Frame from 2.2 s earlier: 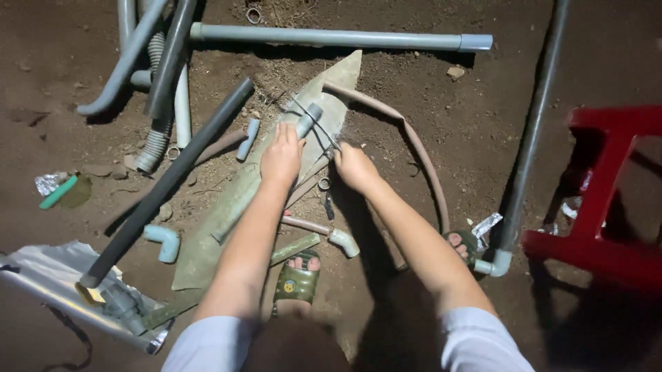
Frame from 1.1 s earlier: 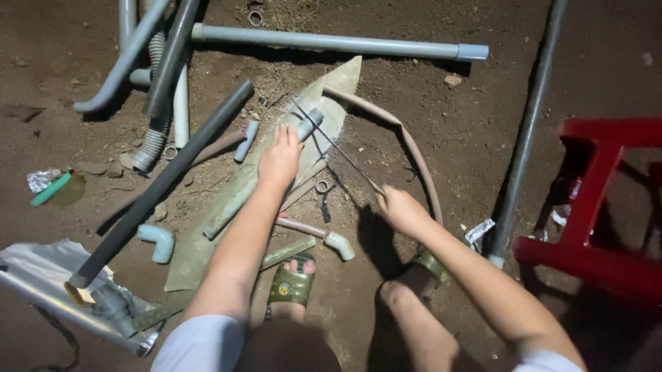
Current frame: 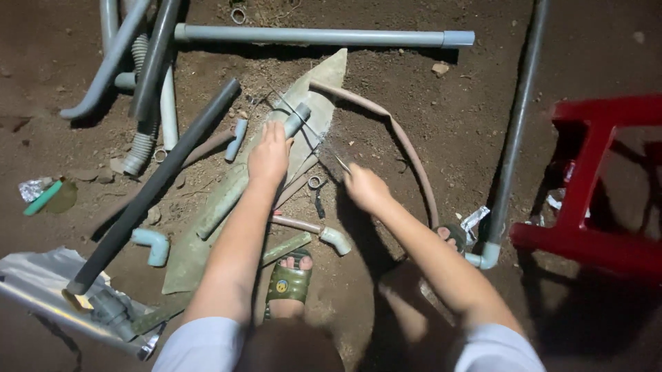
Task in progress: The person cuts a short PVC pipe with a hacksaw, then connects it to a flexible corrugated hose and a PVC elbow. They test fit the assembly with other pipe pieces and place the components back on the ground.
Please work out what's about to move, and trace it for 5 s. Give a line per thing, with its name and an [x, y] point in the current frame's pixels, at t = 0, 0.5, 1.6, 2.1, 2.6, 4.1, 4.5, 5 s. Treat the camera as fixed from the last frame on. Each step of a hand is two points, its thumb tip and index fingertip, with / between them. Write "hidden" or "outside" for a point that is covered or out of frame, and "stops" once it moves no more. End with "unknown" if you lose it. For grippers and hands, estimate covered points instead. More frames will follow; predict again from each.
hacksaw blade with wrapped handle: [312, 130] [291, 113] [335, 145] [299, 119] [307, 126] [332, 150] [296, 118] [314, 134]
right hand: [346, 175]/[351, 181] [314, 143]/[319, 150] [382, 192]/[386, 197] [331, 160]/[335, 166] [342, 174]/[344, 177] [376, 201]/[379, 202] [321, 148]/[324, 151] [352, 180]/[355, 181]

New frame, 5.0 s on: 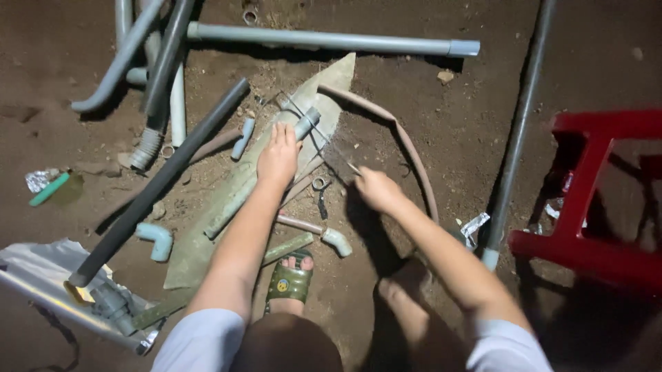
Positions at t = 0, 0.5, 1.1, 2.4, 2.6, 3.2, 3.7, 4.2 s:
hacksaw blade with wrapped handle: [321, 133] [345, 161] [342, 146] [409, 117] [402, 120] [419, 124] [416, 126] [424, 134]
short pale grey PVC pipe: [258, 178] [255, 176] [252, 168] [268, 176] [207, 144] [189, 140] [171, 128] [163, 130]
left hand: [302, 143]/[287, 124] [301, 145]/[287, 125] [286, 151]/[270, 128] [280, 188]/[264, 185] [222, 148]/[201, 138] [189, 127]/[194, 128] [168, 118]/[171, 112] [173, 145]/[157, 125]
right hand: [357, 180]/[360, 181] [387, 213]/[389, 215] [385, 196]/[389, 202] [415, 183]/[408, 188] [416, 189]/[409, 192] [424, 192]/[417, 197] [427, 192]/[423, 196] [431, 191]/[429, 196]

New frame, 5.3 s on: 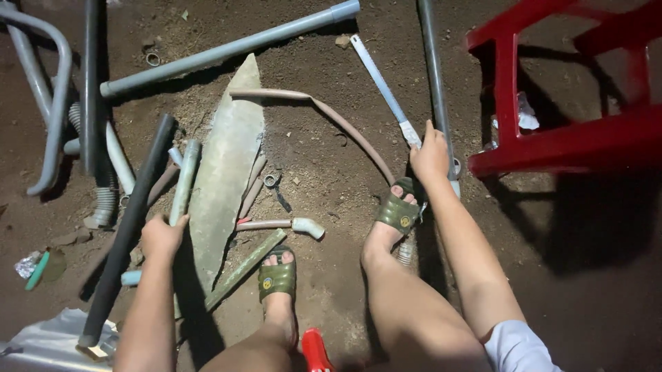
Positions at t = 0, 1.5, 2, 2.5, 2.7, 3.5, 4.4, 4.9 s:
hacksaw blade with wrapped handle: [385, 91] [385, 91] [379, 82] [378, 79] [379, 80] [394, 86] [386, 96] [386, 96]
short pale grey PVC pipe: [176, 215] [172, 191] stops
dark grey straight PVC pipe: [129, 227] [129, 227] [129, 227] [129, 227] [129, 227] [144, 210] [153, 184] [163, 189]
short curved brown hose: [155, 192] [155, 192] [101, 202] [80, 235] [81, 231] [123, 203] [116, 219] [116, 219]
left hand: [187, 216]/[167, 219] [117, 236]/[87, 238] [105, 243]/[108, 246] [113, 236]/[108, 248] [115, 237]/[104, 252] [140, 232]/[128, 234] [157, 216]/[143, 213] [170, 218]/[153, 212]
right hand: [414, 148]/[430, 123] [392, 151]/[395, 136] [394, 146]/[396, 133] [392, 147]/[395, 134] [394, 146]/[396, 135] [405, 154]/[406, 142] [369, 185]/[363, 191] [355, 189]/[375, 195]

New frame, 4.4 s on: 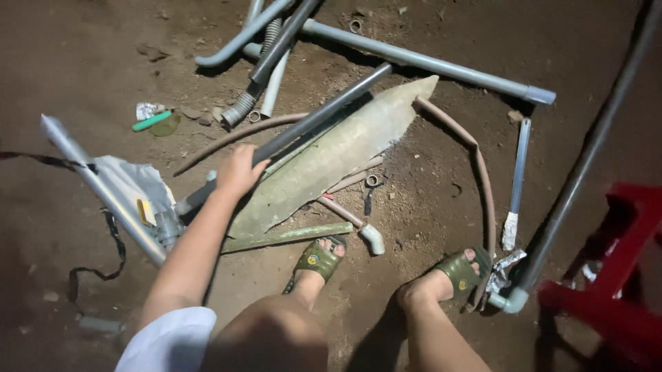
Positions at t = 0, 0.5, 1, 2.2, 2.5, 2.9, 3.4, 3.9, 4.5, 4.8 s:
dark grey straight PVC pipe: [287, 137] [291, 145] [298, 133] [297, 136] [296, 135] [297, 136] [282, 139] [331, 140] [372, 195] [374, 200]
left hand: [265, 162]/[256, 153] [272, 169]/[262, 156] [278, 164]/[267, 151] [285, 162]/[273, 154] [286, 166]/[274, 158] [284, 167]/[273, 158] [262, 175]/[249, 165] [293, 178]/[284, 161] [342, 206]/[339, 187] [342, 209]/[344, 188]
right hand: [473, 255]/[458, 255] [448, 249]/[457, 264] [424, 255]/[468, 267] unknown

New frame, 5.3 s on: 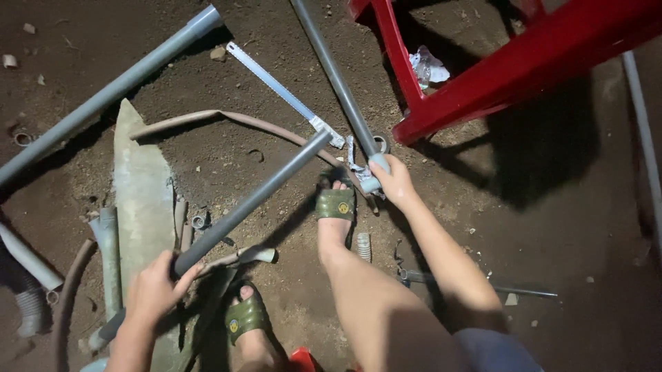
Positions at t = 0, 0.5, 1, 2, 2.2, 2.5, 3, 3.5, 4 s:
dark grey straight PVC pipe: [219, 230] [199, 244] [196, 247] [200, 240] [204, 242] [205, 243] [205, 236] [209, 232] [161, 232]
long grey pipe with blue elbow: [331, 74] [294, 46] [296, 46] [316, 68] [319, 66] [322, 68] [334, 79] [337, 76] [337, 70]
left hand: [197, 269]/[175, 262] [178, 273]/[150, 280] [170, 272]/[141, 279] [167, 268]/[144, 269] [171, 272]/[157, 277] [173, 273]/[155, 278] [176, 259]/[143, 265] [180, 255]/[145, 263] [158, 250]/[123, 262]
right hand: [372, 166]/[378, 159] [342, 128]/[339, 143] [341, 129]/[338, 137] [356, 114]/[346, 137] [364, 111]/[349, 132] [363, 114]/[352, 133] [367, 111]/[361, 131] [361, 119]/[363, 132] [374, 126]/[372, 134]

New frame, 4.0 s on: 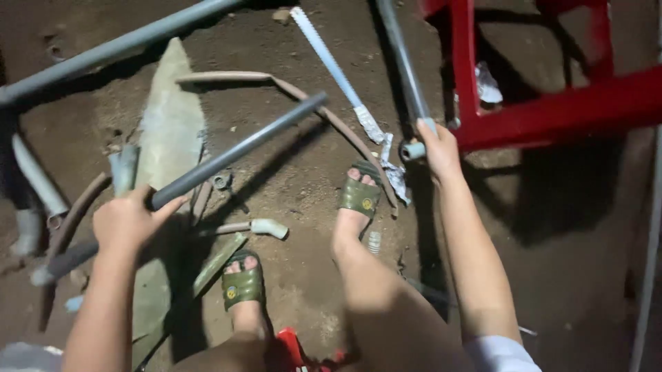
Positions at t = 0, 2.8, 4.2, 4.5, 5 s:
dark grey straight PVC pipe: [187, 183] [72, 155] [61, 171] [25, 170] [96, 152]
long grey pipe with blue elbow: [401, 57] [310, 42] stops
grey corrugated flexible hose: [28, 222] outside [361, 129] [378, 132] [356, 108]
left hand: [181, 200]/[145, 204] [101, 226]/[112, 220] [84, 279]/[65, 281] [71, 242]/[95, 235] [202, 186]/[215, 184]
right hand: [422, 123]/[416, 130] [419, 165]/[421, 161] [359, 141]/[356, 139] [372, 132]/[373, 133] [347, 159]/[352, 151]

